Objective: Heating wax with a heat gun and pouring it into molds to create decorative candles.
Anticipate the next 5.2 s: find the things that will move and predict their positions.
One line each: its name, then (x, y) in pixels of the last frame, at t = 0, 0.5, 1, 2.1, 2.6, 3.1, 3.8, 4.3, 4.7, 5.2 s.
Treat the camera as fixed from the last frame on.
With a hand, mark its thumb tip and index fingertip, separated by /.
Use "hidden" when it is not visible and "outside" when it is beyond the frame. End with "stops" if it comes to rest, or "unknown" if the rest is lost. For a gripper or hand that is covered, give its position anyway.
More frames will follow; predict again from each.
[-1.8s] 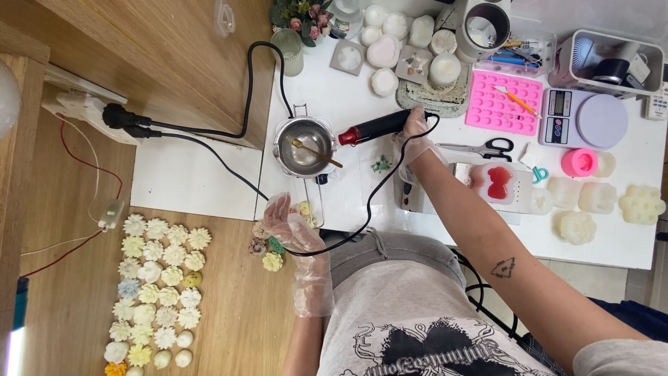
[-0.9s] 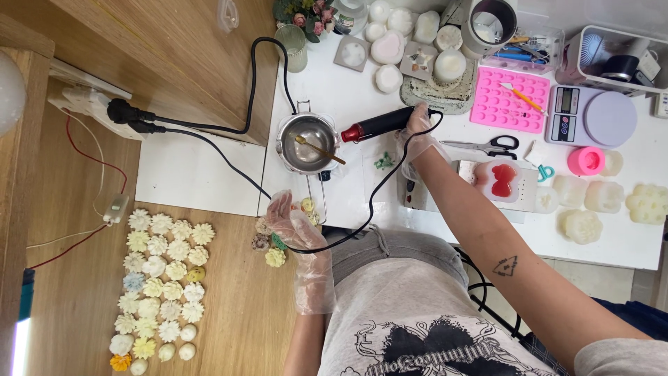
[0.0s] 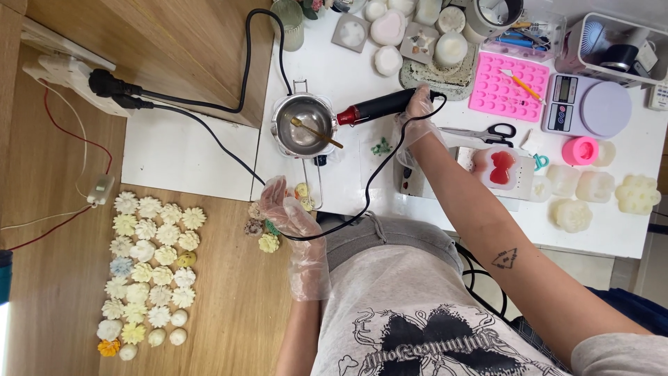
black heat gun with red nozzle: (382, 106) (387, 103) (388, 106) (396, 105) (391, 106) (404, 104) (347, 102) (334, 113) (340, 113) (340, 112)
left hand: (292, 203)/(273, 183) (288, 206)/(269, 184) (286, 206)/(267, 185) (317, 202)/(269, 159) (223, 182)/(218, 188) (203, 244)/(209, 247) (301, 193)/(294, 201) (328, 193)/(270, 184) (325, 192)/(289, 184) (335, 194)/(291, 183)
right hand: (428, 82)/(411, 89) (436, 77)/(421, 91) (439, 78)/(432, 80) (437, 88)/(440, 85) (426, 89)/(429, 84) (445, 90)/(452, 80) (353, 100)/(373, 75) (332, 118)/(354, 90) (339, 116)/(363, 89) (339, 117)/(362, 89)

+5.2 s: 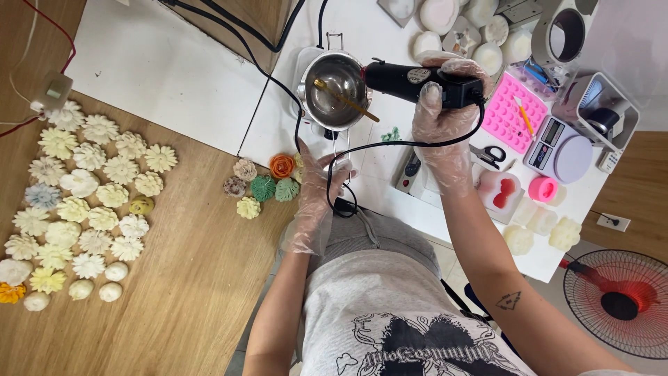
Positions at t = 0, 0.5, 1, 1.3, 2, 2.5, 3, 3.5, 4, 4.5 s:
black heat gun with red nozzle: (420, 84) (417, 86) (416, 87) (416, 83) (412, 90) (404, 89) (396, 88) (394, 91) stops
left hand: (348, 168)/(293, 141) (345, 170)/(296, 140) (346, 168)/(299, 141) (346, 168)/(301, 139) (343, 158)/(302, 137) (341, 161)/(301, 137) (343, 161)/(303, 135) (342, 159)/(304, 135) (331, 161)/(285, 142) (331, 160)/(289, 142)
right hand: (425, 89)/(451, 67) (423, 87)/(449, 68) (421, 91)/(446, 74) (420, 92)/(447, 69) (413, 96)/(441, 76) (404, 99)/(432, 78) (393, 105)/(425, 78) (387, 110)/(423, 89) (383, 122)/(420, 101) (389, 113)/(423, 102)

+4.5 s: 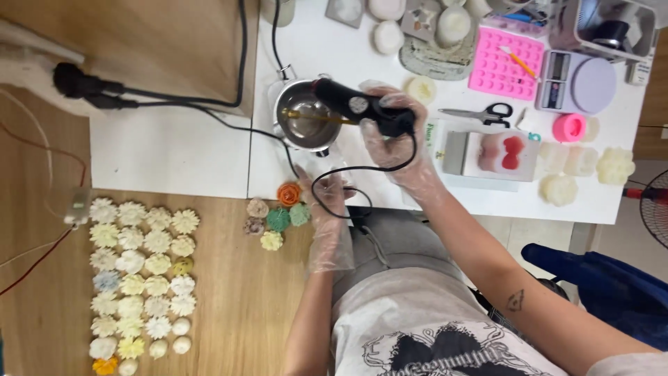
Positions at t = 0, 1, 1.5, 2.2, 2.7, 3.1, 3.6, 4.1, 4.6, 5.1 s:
black heat gun with red nozzle: (361, 108) (325, 115) (333, 119) (326, 122) (333, 117) (339, 102) (356, 95) (361, 93) (360, 94) (355, 90)
steel melting pot with wire handle: (309, 115) (288, 117) (288, 118) (289, 119) (291, 121) (297, 115) (309, 111) (318, 107) (326, 102) (327, 103)
left hand: (336, 175)/(294, 170) (332, 170)/(291, 166) (332, 170)/(294, 166) (333, 169)/(293, 166) (335, 168)/(295, 169) (335, 169)/(296, 167) (338, 169)/(297, 166) (337, 167)/(330, 173) (335, 168)/(296, 167) (335, 171)/(292, 172)
right hand: (360, 126)/(388, 105) (325, 133)/(354, 112) (332, 132)/(360, 113) (324, 142)/(350, 122) (333, 133)/(360, 111) (365, 103)/(379, 90) (380, 95)/(392, 84) (380, 93)/(394, 79) (377, 95)/(390, 80) (365, 98)/(382, 74)

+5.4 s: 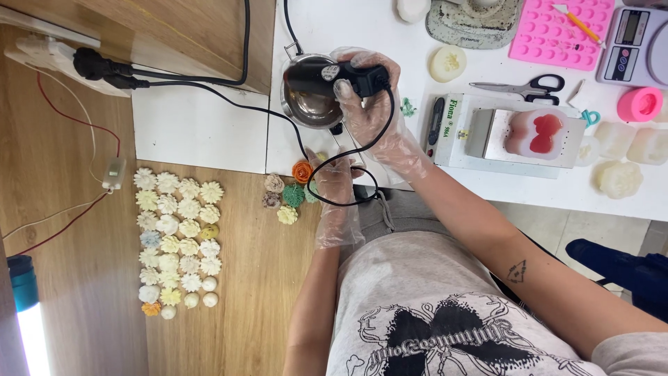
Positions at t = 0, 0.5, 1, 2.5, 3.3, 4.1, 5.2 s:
black heat gun with red nozzle: (334, 78) (335, 82) (348, 78) (351, 77) (309, 66) (322, 65) (350, 65)
left hand: (345, 155)/(317, 152) (344, 153)/(348, 158) (329, 159)/(295, 156) (300, 171)/(267, 163) (271, 176)/(256, 164) (269, 166)/(257, 159) (266, 161)/(262, 160)
right hand: (339, 88)/(361, 62) (343, 84)/(363, 59) (360, 67)/(375, 49) (377, 59)/(385, 47) (303, 64)/(313, 35) (314, 53)/(329, 30) (378, 39)/(378, 34)

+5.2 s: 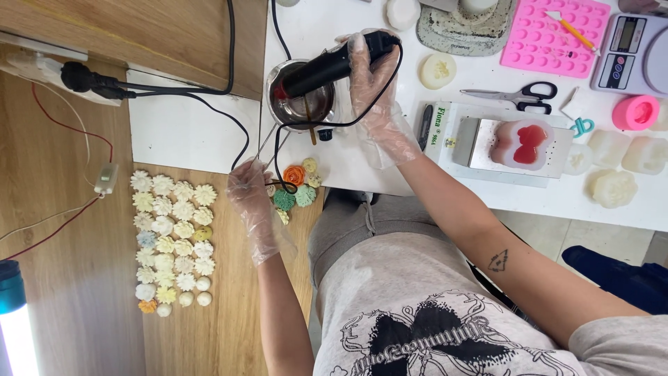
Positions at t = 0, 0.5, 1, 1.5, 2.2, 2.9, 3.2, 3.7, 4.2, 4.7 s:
black heat gun with red nozzle: (332, 67) (337, 69) (331, 62) (330, 64) (332, 66) (316, 72) (324, 70) (308, 68) (278, 71) (279, 77)
left hand: (256, 162)/(252, 161) (252, 160)/(248, 160) (249, 156)/(246, 156) (251, 155)/(247, 155) (250, 154)/(245, 154) (264, 165)/(260, 166) (270, 168)/(267, 168) (251, 163)/(246, 159) (248, 166)/(243, 161) (244, 167)/(241, 159)
right hand: (357, 41)/(360, 36) (366, 45)/(369, 41) (360, 34)/(363, 30) (358, 35)/(358, 30) (348, 37)/(359, 25) (318, 61)/(338, 40) (333, 52)/(348, 34) (327, 39)/(327, 28) (271, 63)/(274, 54) (266, 76)/(269, 55)

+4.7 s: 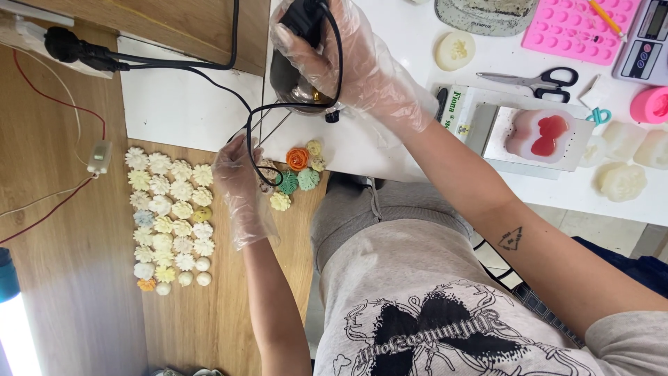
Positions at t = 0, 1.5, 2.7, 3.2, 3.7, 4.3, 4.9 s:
black heat gun with red nozzle: (295, 40) (246, 67) (338, 101) (384, 80) (359, 64) (444, 55) (460, 53)
steel melting pot with wire handle: (306, 79) (295, 78) (313, 71) (320, 77) (329, 81) (327, 80) (332, 77)
left hand: (247, 143)/(243, 134) (245, 138)/(243, 132) (261, 148)/(260, 140) (301, 171)/(299, 159) (325, 162)/(322, 156) (337, 160)/(345, 146) (348, 157)/(359, 145)
right hand: (281, 38)/(286, 12) (233, 99)/(228, 46) (313, 118)/(329, 82) (390, 72)/(421, 53) (347, 58)/(390, 21) (493, 31)/(513, 6) (547, 16)/(540, 16)

